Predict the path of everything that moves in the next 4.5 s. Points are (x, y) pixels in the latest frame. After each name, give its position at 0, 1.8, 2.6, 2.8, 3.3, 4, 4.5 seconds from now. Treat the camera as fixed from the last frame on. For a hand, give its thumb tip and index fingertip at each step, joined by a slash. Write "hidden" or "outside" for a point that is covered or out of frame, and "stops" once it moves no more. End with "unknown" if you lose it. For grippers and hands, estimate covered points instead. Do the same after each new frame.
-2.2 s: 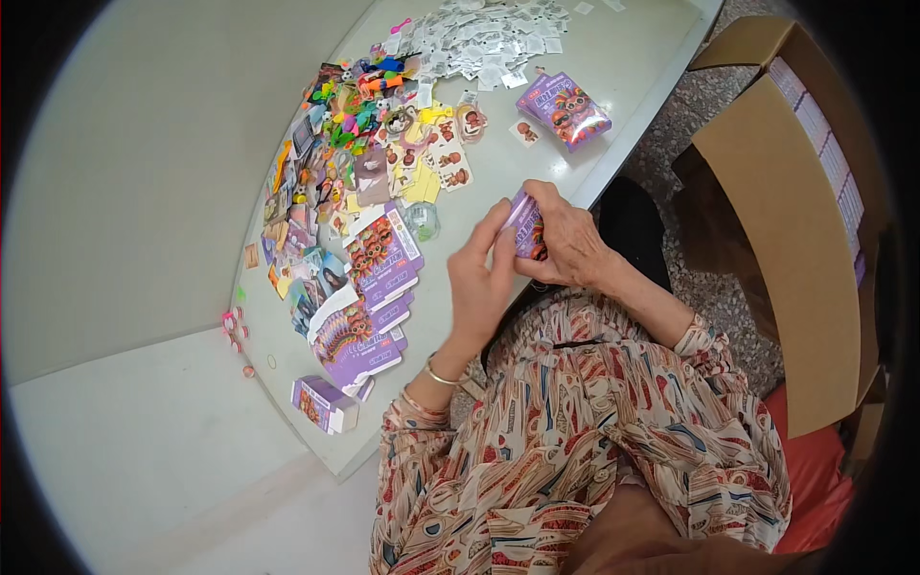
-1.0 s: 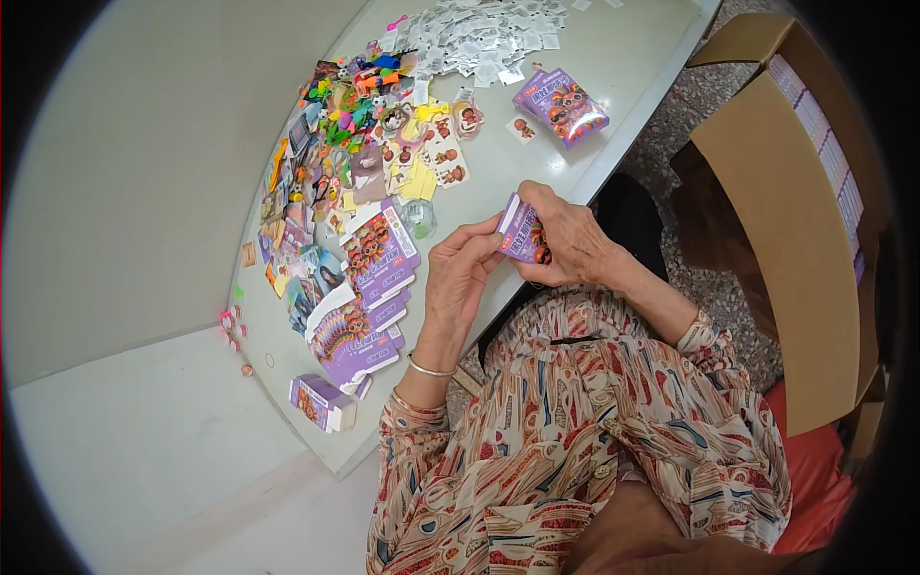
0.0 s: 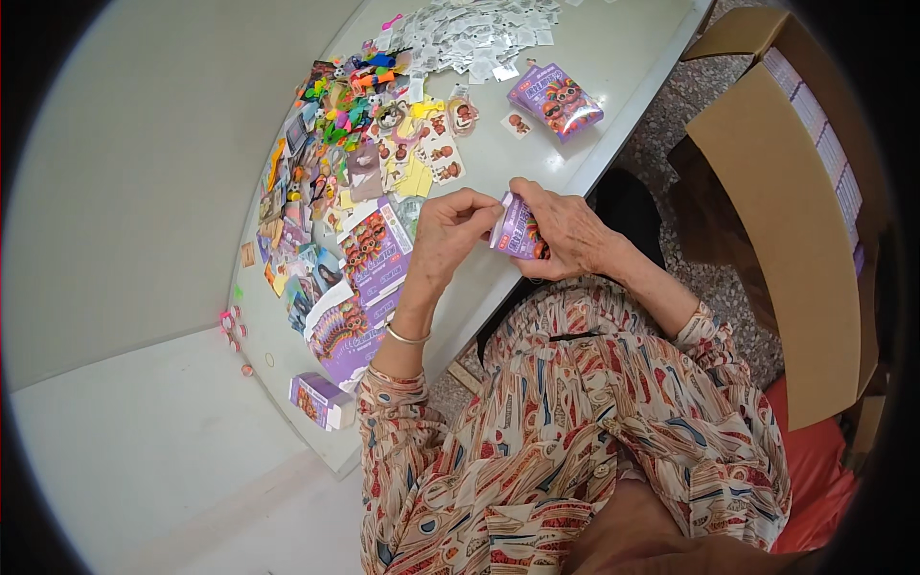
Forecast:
purple cartoon box: (520, 230) (517, 233) (547, 90) (545, 88) (563, 91) stops
purple cartoon box: (374, 249) (374, 249) (374, 249) (374, 249) (385, 240) (395, 264) (425, 230)
left hand: (500, 210)/(502, 211) (503, 224)/(504, 207) (516, 186)/(492, 148) (460, 229)/(418, 192) (404, 256)/(368, 216) (364, 244)/(351, 240) (384, 230)/(373, 218)
right hand: (527, 255)/(515, 186) (512, 251)/(501, 189) (537, 109)/(551, 52) (542, 107)/(552, 57) (476, 244)/(474, 194) (432, 303)/(425, 243) (431, 277)/(451, 194)

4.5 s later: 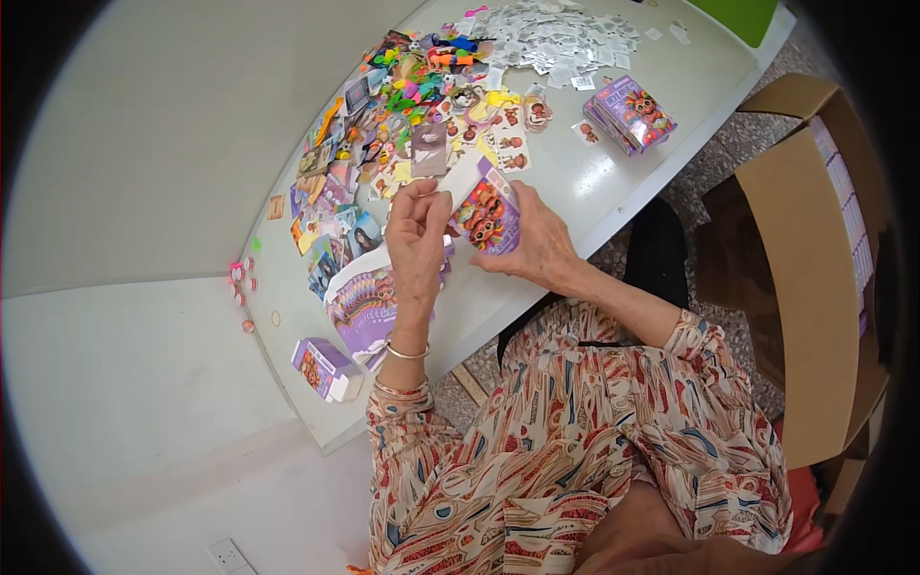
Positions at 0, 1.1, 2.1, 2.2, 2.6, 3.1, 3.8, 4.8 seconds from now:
purple cartoon box: (484, 210) (565, 242) (572, 243) (568, 240) (581, 247) (586, 239) (583, 248) (586, 201)
left hand: (448, 200)/(437, 187) (535, 254)/(535, 187) (539, 260)/(532, 195) (538, 255)/(529, 192) (543, 259)/(547, 201) (560, 245)/(565, 198) (546, 219)/(551, 202) (490, 205)/(473, 187)
right hand: (479, 258)/(514, 183) (563, 278)/(557, 237) (568, 284)/(557, 227) (566, 281)/(556, 211) (576, 275)/(553, 196) (571, 247)/(569, 220) (579, 221)/(578, 228) (568, 232)/(594, 171)

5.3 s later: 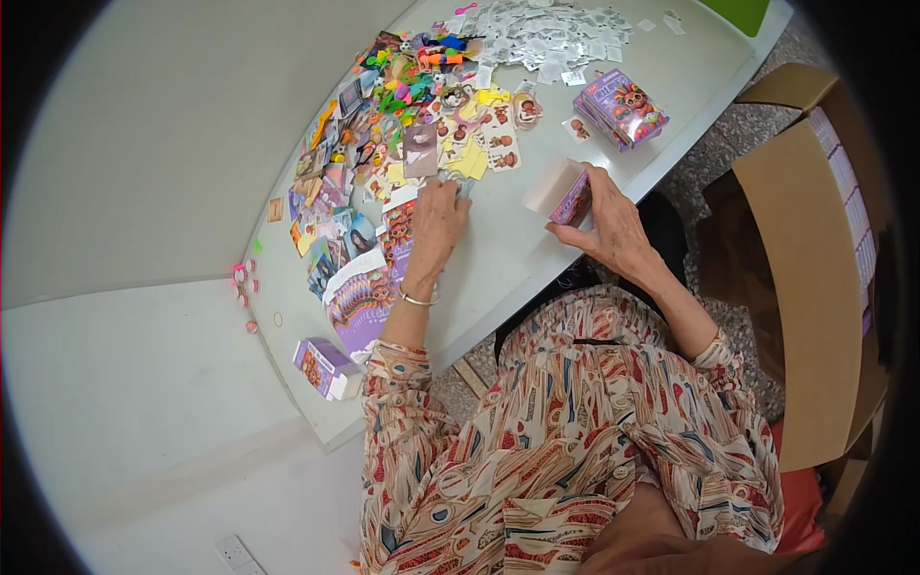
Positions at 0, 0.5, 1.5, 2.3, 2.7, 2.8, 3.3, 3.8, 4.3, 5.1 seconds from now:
purple cartoon box: (568, 197) (561, 196) (557, 202) (605, 201) (547, 193) (549, 184) (528, 180) (536, 178) (560, 175) (549, 175)
clear packet with green toy: (457, 185) (452, 184) (552, 173) hidden hidden hidden hidden hidden hidden hidden
small cartoon sticker: (578, 129) (578, 129) (578, 129) (558, 143) hidden hidden hidden hidden hidden hidden
gray-brown photo card: (420, 151) (420, 151) (420, 151) (420, 151) (420, 151) (415, 150) (396, 146) (502, 168) (547, 160) (536, 161)
round trinket in clear wrapper: (453, 99) (453, 99) (453, 99) (453, 99) (453, 99) (453, 99) (453, 99) (453, 99) (459, 102) (474, 110)
left hand: (458, 199)/(454, 190) (449, 192)/(447, 184) (528, 187)/(533, 175) (551, 130)/(541, 127) (510, 169)/(509, 166) (453, 147)/(450, 146) (390, 162)/(383, 167) (461, 175)/(474, 162) (486, 102)/(490, 88) (458, 98)/(462, 87)
right hand: (558, 228)/(580, 166) (555, 227)/(576, 164) (560, 239)/(573, 174) (603, 234)/(629, 175) (550, 224)/(566, 166) (543, 217)/(561, 157) (520, 213)/(545, 148) (540, 208)/(551, 145) (543, 207)/(574, 148) (536, 208)/(568, 147)

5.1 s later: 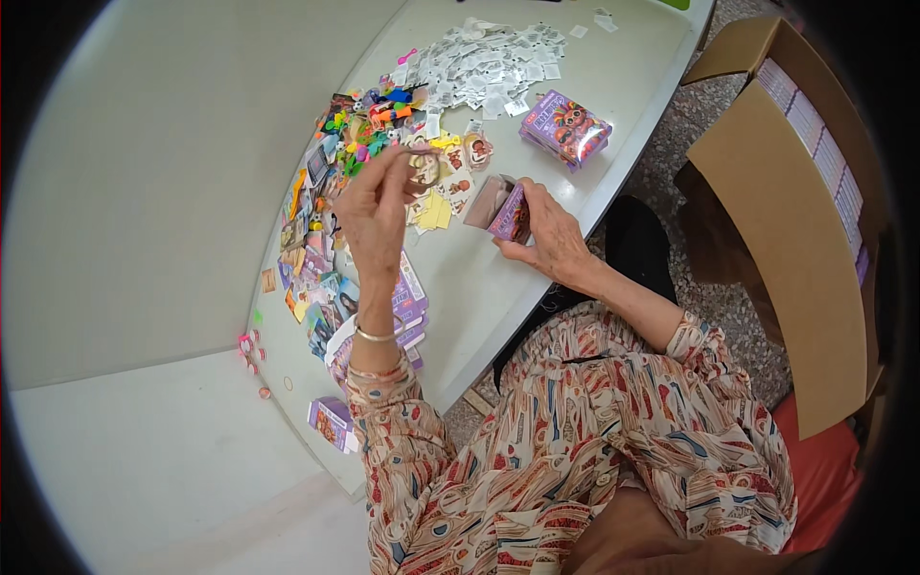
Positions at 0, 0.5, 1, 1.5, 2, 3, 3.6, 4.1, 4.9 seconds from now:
purple cartoon box: (509, 211) (509, 209) (506, 213) (512, 211) (519, 218) (555, 117) (568, 116) stops
purple cartoon box: (407, 289) (407, 289) (407, 289) (407, 289) (407, 289) (407, 289) (384, 286) (442, 263) (485, 267)
round trinket in clear wrapper: (420, 170) (488, 190) hidden hidden hidden hidden hidden hidden hidden
left hand: (403, 162)/(405, 150) (486, 206)/(482, 190) (458, 219)/(453, 203) (502, 224)/(489, 196) (495, 211)/(491, 194) (457, 263)/(416, 233) (415, 293)/(371, 278) (432, 293)/(415, 277) (468, 276)/(444, 243)
right hand: (503, 245)/(521, 180) (503, 242)/(520, 173) (506, 240)/(505, 179) (507, 241)/(511, 172) (515, 243)/(520, 180) (547, 141)/(569, 71) (489, 245)/(494, 193) (459, 251)/(449, 255) (483, 296)/(488, 248)

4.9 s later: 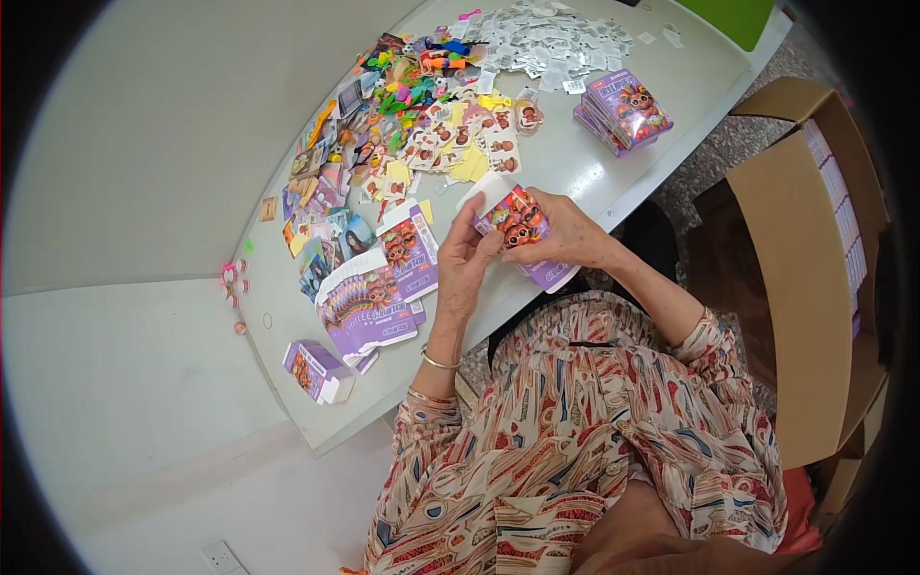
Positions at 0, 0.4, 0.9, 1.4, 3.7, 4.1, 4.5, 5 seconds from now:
purple cartoon box: (520, 227) (540, 243) (554, 246) (563, 235) (513, 158) stops
purple cartoon box: (408, 253) (408, 253) (408, 253) (408, 253) (417, 250) (482, 228) (510, 232) (533, 255)
left hand: (496, 234)/(476, 197) (513, 249)/(512, 214) (540, 270)/(531, 209) (531, 243)/(531, 213) (410, 243)/(389, 229) (466, 224)/(456, 221) (478, 238)/(466, 210) (508, 263)/(502, 210)
right hand: (509, 257)/(520, 212) (532, 273)/(519, 235) (545, 275)/(537, 238) (552, 264)/(543, 220) (516, 236)/(524, 219) (480, 273)/(507, 192) (507, 263)/(511, 219) (538, 288)/(530, 247)

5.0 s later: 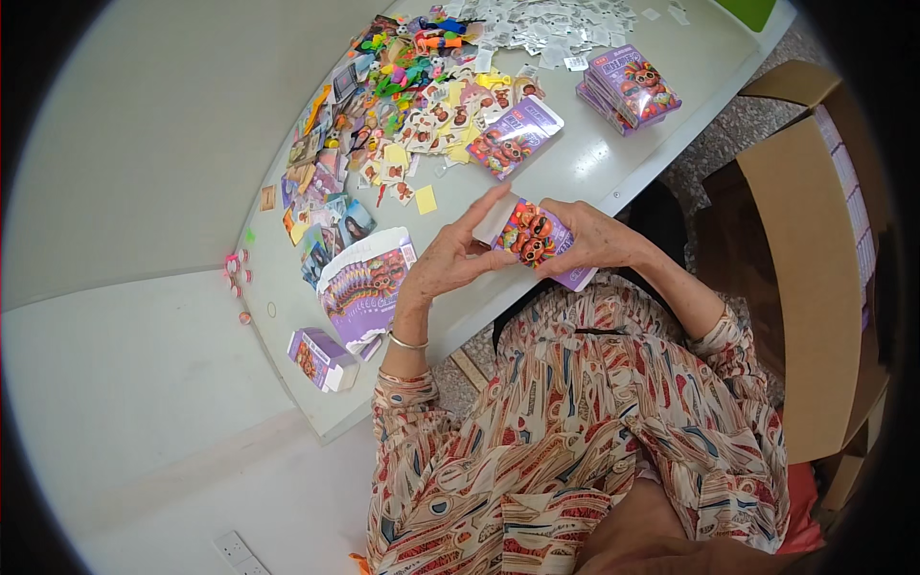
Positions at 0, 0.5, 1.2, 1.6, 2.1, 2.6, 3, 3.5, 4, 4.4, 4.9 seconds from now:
purple cartoon box: (536, 239) (543, 232) (551, 235) (548, 239) (560, 238) (555, 200) (545, 200) (538, 201) (522, 205) (536, 196) (543, 177)
small yellow card: (425, 200) (425, 200) (425, 200) (425, 200) (425, 200) (425, 200) (425, 200) (420, 188) (478, 194) hidden hidden
left hand: (510, 247)/(503, 192) (520, 242)/(500, 186) (517, 229)/(511, 198) (506, 218)/(511, 205) (509, 225)/(514, 203) (437, 205)/(404, 188) (435, 205)/(408, 189) (411, 194)/(413, 186) (460, 187)/(463, 170) (489, 166)/(490, 153) (462, 91)/(445, 93)
right hand: (542, 273)/(533, 230) (545, 267)/(541, 223) (546, 268)/(547, 225) (550, 275)/(548, 230) (559, 267)/(550, 208) (549, 233)/(556, 164) (544, 235)/(552, 169) (541, 235)/(550, 171) (540, 238)/(544, 175) (547, 235)/(558, 180) (540, 213)/(560, 157)

